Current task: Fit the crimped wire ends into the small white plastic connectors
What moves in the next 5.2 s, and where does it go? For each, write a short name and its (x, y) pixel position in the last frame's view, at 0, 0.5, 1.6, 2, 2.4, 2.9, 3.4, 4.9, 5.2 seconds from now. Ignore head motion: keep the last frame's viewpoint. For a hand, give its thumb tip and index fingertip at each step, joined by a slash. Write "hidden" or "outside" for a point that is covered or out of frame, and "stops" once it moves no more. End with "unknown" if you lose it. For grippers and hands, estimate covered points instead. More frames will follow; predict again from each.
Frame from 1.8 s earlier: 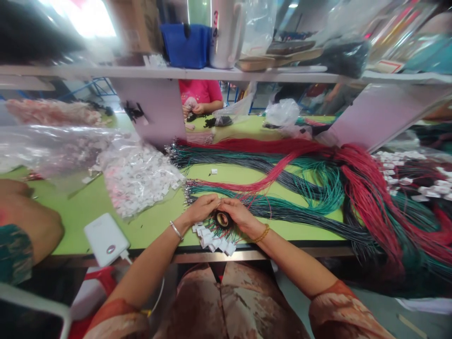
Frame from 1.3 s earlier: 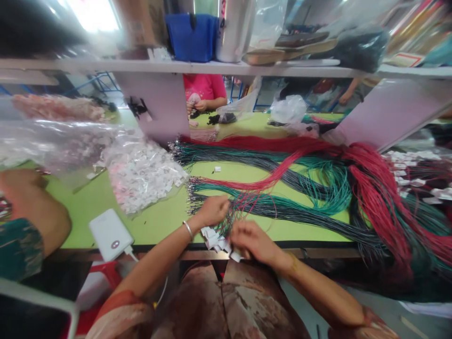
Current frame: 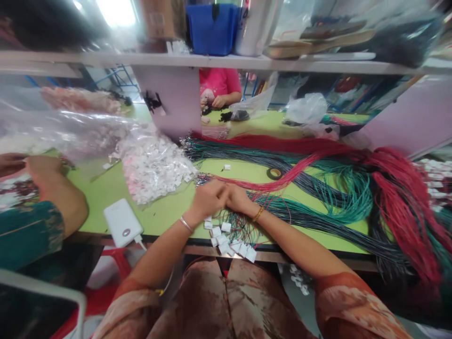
small white plastic connector: (227, 167) hidden (199, 173) (200, 173) (199, 174) (201, 174) (205, 175) (201, 180) (202, 176)
left hand: (226, 193)/(223, 195) (229, 170)/(231, 170) (198, 172)/(198, 171) (199, 172)/(200, 171) (201, 172)/(201, 172) (201, 173)/(201, 171) (206, 175)/(205, 173) (203, 177)/(204, 178) (202, 175)/(202, 172)
right hand: (221, 196)/(221, 197) (221, 195)/(220, 197) (203, 178)/(205, 178) (208, 179)/(210, 182) (210, 178)/(212, 181) (211, 178)/(214, 181) (210, 179)/(213, 183) (218, 172)/(219, 175) (211, 175)/(213, 177)

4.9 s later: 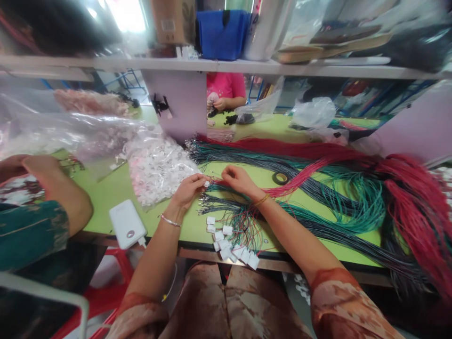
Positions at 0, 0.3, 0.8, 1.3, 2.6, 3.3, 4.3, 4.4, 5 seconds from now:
small white plastic connector: (206, 184) (208, 180) (211, 181) (210, 181) (211, 188) (209, 182) (214, 184) (215, 185) (219, 187)
left hand: (209, 181)/(209, 181) (208, 178)/(207, 175) (211, 180)/(209, 178) (211, 180)/(210, 178) (214, 186)/(212, 186) (209, 180)/(209, 179) (214, 181)/(214, 181) (217, 183)/(217, 183) (225, 186)/(225, 187)
right hand: (223, 176)/(224, 178) (217, 178)/(218, 181) (221, 186)/(222, 188) (220, 184)/(221, 186) (225, 178)/(226, 179) (217, 178)/(218, 179) (220, 183)/(226, 189) (219, 184)/(225, 190) (223, 184)/(229, 190)

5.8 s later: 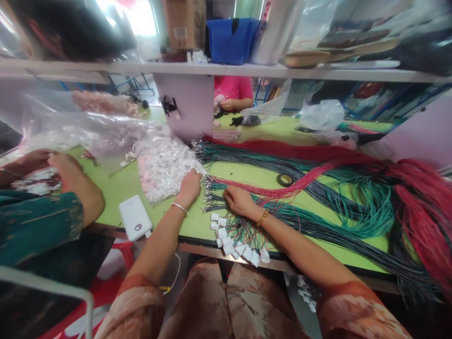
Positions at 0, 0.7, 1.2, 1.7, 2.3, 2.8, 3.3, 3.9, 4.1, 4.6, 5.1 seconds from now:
small white plastic connector: hidden (206, 174) (216, 178) (218, 180) (212, 187) (216, 180) (217, 179) (218, 180) (220, 180) (220, 186) (216, 188)
left hand: (195, 182)/(200, 183) (206, 170)/(206, 168) (217, 175)/(217, 174) (221, 178)/(218, 179) (216, 183)/(214, 185) (217, 178)/(215, 175) (218, 178)/(216, 176) (218, 178)/(216, 178) (220, 179)/(218, 179) (222, 183)/(218, 183) (219, 186)/(217, 187)
right hand: (227, 196)/(226, 198) (215, 184)/(216, 188) (223, 183)/(225, 186) (221, 183)/(225, 188) (227, 181)/(227, 184) (220, 176)/(222, 179) (226, 183)/(230, 191) (227, 183)/(229, 190) (226, 185)/(227, 189) (224, 184)/(224, 188) (231, 178)/(230, 181)

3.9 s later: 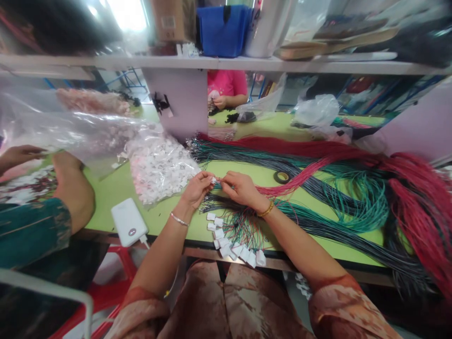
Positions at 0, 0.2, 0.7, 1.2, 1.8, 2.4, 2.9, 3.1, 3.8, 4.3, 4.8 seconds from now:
black tape roll: (282, 177) (282, 177) (282, 177) (282, 177) (282, 177) (282, 177) (282, 177) (282, 177) (282, 177) (282, 177) (257, 171)
left hand: (214, 178)/(212, 178) (216, 180)/(214, 179) (218, 183)/(214, 183) (215, 186)/(213, 187) (215, 180)/(213, 181) (215, 178)/(213, 178) (216, 178)/(213, 178) (217, 177)/(214, 178) (218, 179)/(214, 180) (226, 191)/(225, 198) (223, 188)/(222, 194)
right hand: (224, 183)/(225, 189) (222, 185)/(223, 189) (220, 184)/(221, 188) (227, 177)/(227, 180) (225, 171)/(226, 173) (223, 179)/(225, 184) (222, 180)/(226, 185) (223, 180)/(228, 186) (220, 185)/(224, 186) (245, 184)/(244, 187) (261, 175)/(259, 179)

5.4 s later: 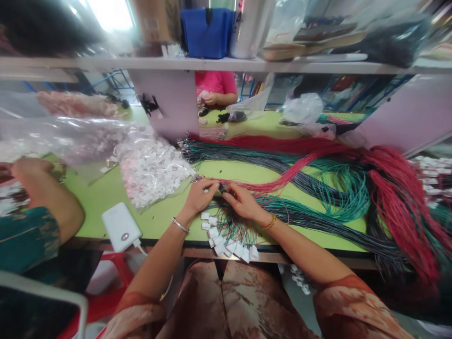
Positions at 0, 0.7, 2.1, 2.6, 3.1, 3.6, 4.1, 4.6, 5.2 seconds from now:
black tape roll: (223, 189) (219, 190) (211, 176) (220, 198) (220, 192) (217, 172) (225, 199) (225, 203) (241, 189)
right hand: (224, 195)/(227, 197) (222, 195)/(224, 197) (211, 178)/(216, 170) (228, 185)/(228, 185) (215, 179)/(223, 187) (219, 172)/(221, 165) (224, 183)/(227, 193) (221, 194)/(224, 202) (229, 253)/(228, 254)

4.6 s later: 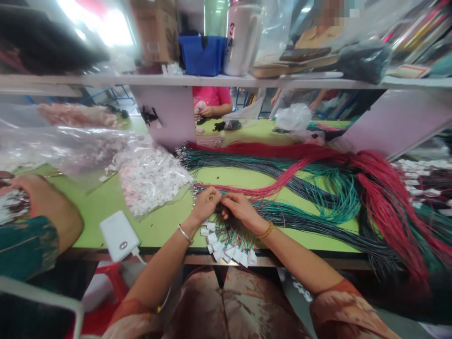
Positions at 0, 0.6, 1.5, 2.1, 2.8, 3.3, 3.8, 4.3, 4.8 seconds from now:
black tape roll: (223, 208) (238, 194) (256, 177) stops
small white plastic connector: hidden hidden hidden hidden (199, 180) (203, 182) (207, 188) (198, 191) (201, 188)
left hand: (222, 194)/(217, 200) (218, 193)/(217, 199) (253, 247)/(253, 245) (181, 187)/(185, 184) (197, 178)/(199, 176) (203, 181)/(205, 178) (208, 184)/(207, 185) (200, 190)/(202, 189) (203, 185)/(202, 185)
right hand: (219, 199)/(222, 207) (228, 256)/(227, 258) (211, 199)/(213, 198) (215, 201)/(214, 202) (206, 186)/(208, 188) (209, 186)/(213, 191) (208, 188)/(212, 194) (215, 187)/(215, 189) (218, 181)/(218, 183)

